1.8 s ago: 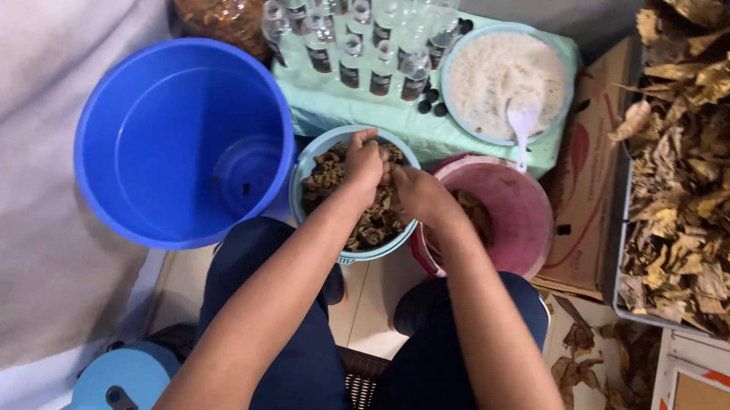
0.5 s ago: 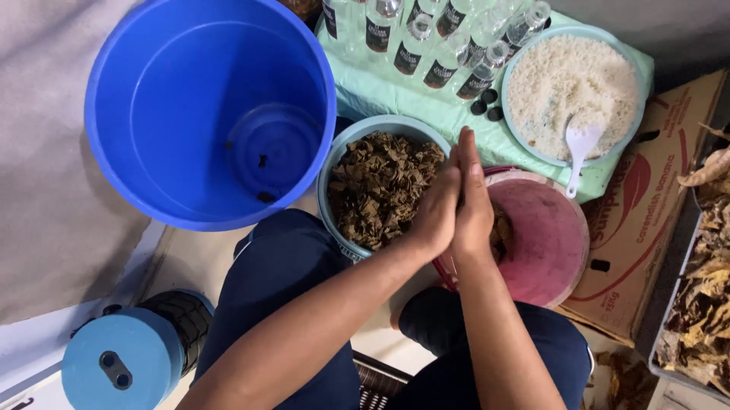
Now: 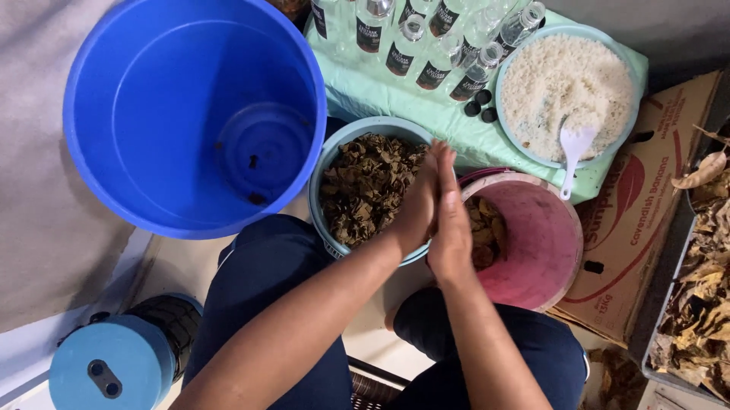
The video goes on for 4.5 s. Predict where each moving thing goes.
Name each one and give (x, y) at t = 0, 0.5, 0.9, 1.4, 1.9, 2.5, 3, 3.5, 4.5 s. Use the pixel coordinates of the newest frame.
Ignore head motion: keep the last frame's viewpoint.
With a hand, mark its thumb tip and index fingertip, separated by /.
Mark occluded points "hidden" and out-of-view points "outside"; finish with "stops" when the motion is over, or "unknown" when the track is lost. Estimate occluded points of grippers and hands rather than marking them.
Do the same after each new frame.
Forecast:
left hand: (439, 159)/(444, 134) (430, 152)/(433, 146) (404, 140)/(405, 152) (389, 170)/(390, 143) (372, 197)/(394, 163) (364, 209)/(385, 172) (366, 197)/(383, 173) (380, 184)/(375, 205) (622, 331)/(599, 318)
right hand: (453, 190)/(442, 147) (440, 194)/(430, 172) (414, 186)/(409, 175) (381, 217)/(390, 193) (376, 216)/(387, 188) (374, 219)/(385, 191) (376, 214)/(386, 191) (408, 222)/(411, 221) (717, 349)/outside

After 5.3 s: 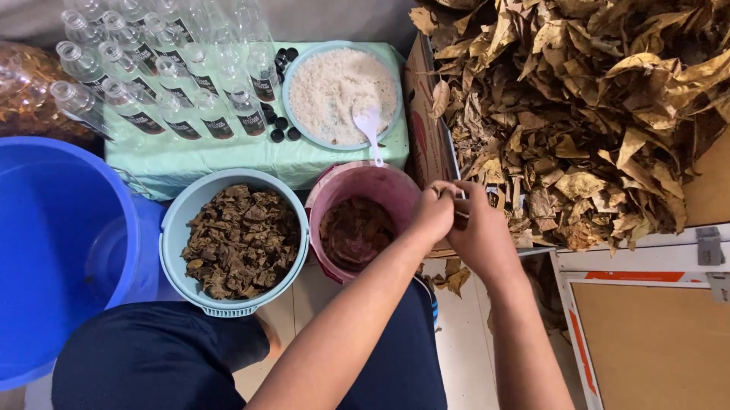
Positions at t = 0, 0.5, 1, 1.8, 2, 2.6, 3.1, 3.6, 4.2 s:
handful of dried brown leaves: (459, 206) (434, 208) (362, 205) (237, 200) (195, 214) hidden hidden hidden (244, 213)
left hand: (460, 184)/(463, 195) (441, 209)/(436, 223) (419, 191)/(424, 222) (240, 178)/(254, 182) (180, 190)/(203, 190) (207, 175)/(207, 164) (239, 191)/(241, 161) (190, 176)/(195, 157) (214, 189)/(237, 177)
right hand: (452, 227)/(462, 193) (509, 203)/(521, 190) (535, 191)/(537, 170) (231, 215)/(220, 212) (191, 232)/(175, 230) (223, 192)/(211, 212) (233, 178)/(209, 176) (248, 206)/(237, 199) (246, 196)/(242, 175)

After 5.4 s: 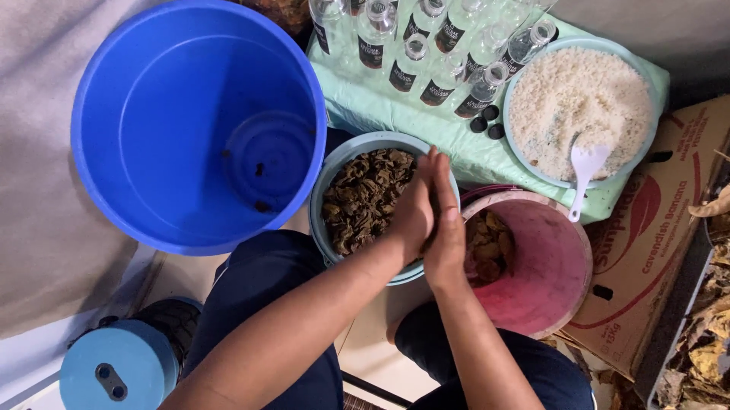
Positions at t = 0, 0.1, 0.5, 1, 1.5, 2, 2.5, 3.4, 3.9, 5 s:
handful of dried brown leaves: hidden hidden hidden hidden hidden hidden hidden hidden outside (569, 269)
left hand: (444, 169)/(461, 172) (450, 178)/(465, 177) (432, 165)/(445, 156) (429, 181)/(438, 160) (406, 154)/(416, 130) (439, 202)/(447, 176) (405, 207)/(407, 214) (592, 332)/(580, 326) (661, 370)/(644, 367) (573, 242)/(567, 242)
right hand: (453, 208)/(439, 155) (473, 203)/(461, 147) (445, 198)/(438, 160) (461, 190)/(469, 154) (424, 199)/(400, 181) (466, 189)/(460, 171) (412, 213)/(414, 198) outside outside (561, 287)/(570, 270)

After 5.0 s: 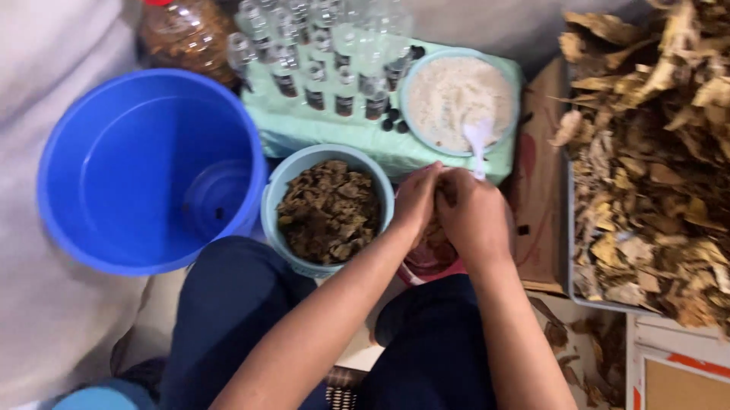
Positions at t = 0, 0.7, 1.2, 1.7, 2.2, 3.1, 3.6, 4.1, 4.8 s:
handful of dried brown leaves: (446, 189) (324, 169) hidden hidden hidden hidden hidden hidden hidden
left hand: (443, 170)/(449, 177) (311, 152)/(332, 162) (353, 173)/(349, 153) (360, 175)/(359, 144) (343, 158)/(344, 135) (307, 139)/(320, 130) (313, 147)/(324, 143) (339, 161)/(362, 169) (329, 139)/(348, 145)
right hand: (438, 199)/(439, 185) (321, 174)/(309, 160) (361, 156)/(350, 135) (359, 158)/(351, 130) (342, 159)/(331, 139) (334, 163)/(319, 135) (334, 173)/(324, 159) (358, 173)/(371, 135) (342, 158)/(334, 125)

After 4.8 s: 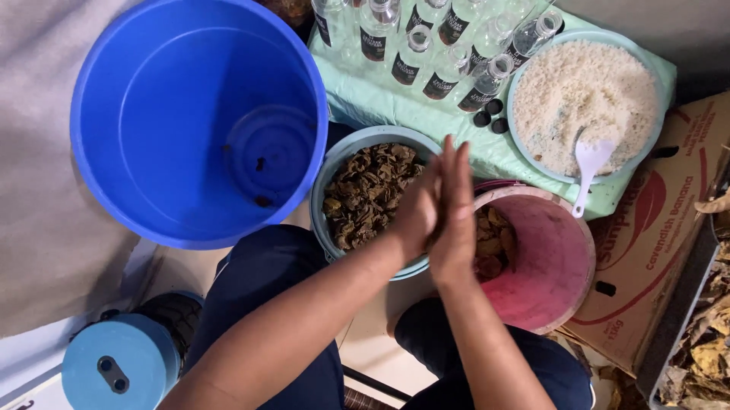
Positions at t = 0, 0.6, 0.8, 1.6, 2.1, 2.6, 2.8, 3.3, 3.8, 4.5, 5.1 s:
dried brown leaf: hidden hidden hidden hidden hidden hidden hidden outside outside (512, 198) (382, 204)
left hand: (436, 149)/(449, 154) (398, 169)/(405, 171) (392, 178)/(398, 194) (513, 275)/(509, 271) (604, 336)/(591, 334) (606, 339)/(594, 339) (607, 339)/(595, 339) (613, 340)/(601, 345) (614, 341)/(604, 346) (524, 191)/(507, 163) (349, 150)/(377, 167)
right hand: (463, 200)/(457, 140) (404, 193)/(410, 176) (411, 211)/(412, 204) (707, 330)/(721, 333) (713, 344)/outside outside outside outside outside (497, 206)/(501, 208) (392, 228)/(382, 204)

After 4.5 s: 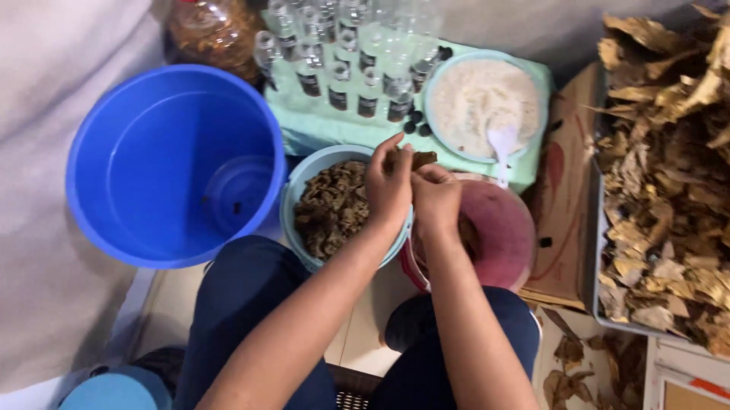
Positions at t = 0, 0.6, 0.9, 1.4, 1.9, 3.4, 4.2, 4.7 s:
dried brown leaf: (415, 161) (324, 188) (333, 195) (361, 195) (349, 188) hidden hidden hidden
left hand: (409, 145)/(401, 133) (293, 155)/(318, 164) (307, 157)/(320, 175) (351, 179)/(366, 197) (329, 163)/(352, 180) (378, 188)/(386, 163) (354, 170)/(361, 162) (334, 174)/(334, 168)
right hand: (413, 174)/(417, 174) (332, 200)/(321, 185) (338, 200)/(333, 189) (345, 192)/(353, 184) (357, 176)/(343, 162) (383, 179)/(369, 166) (347, 178)/(341, 164) (358, 179)/(355, 158)

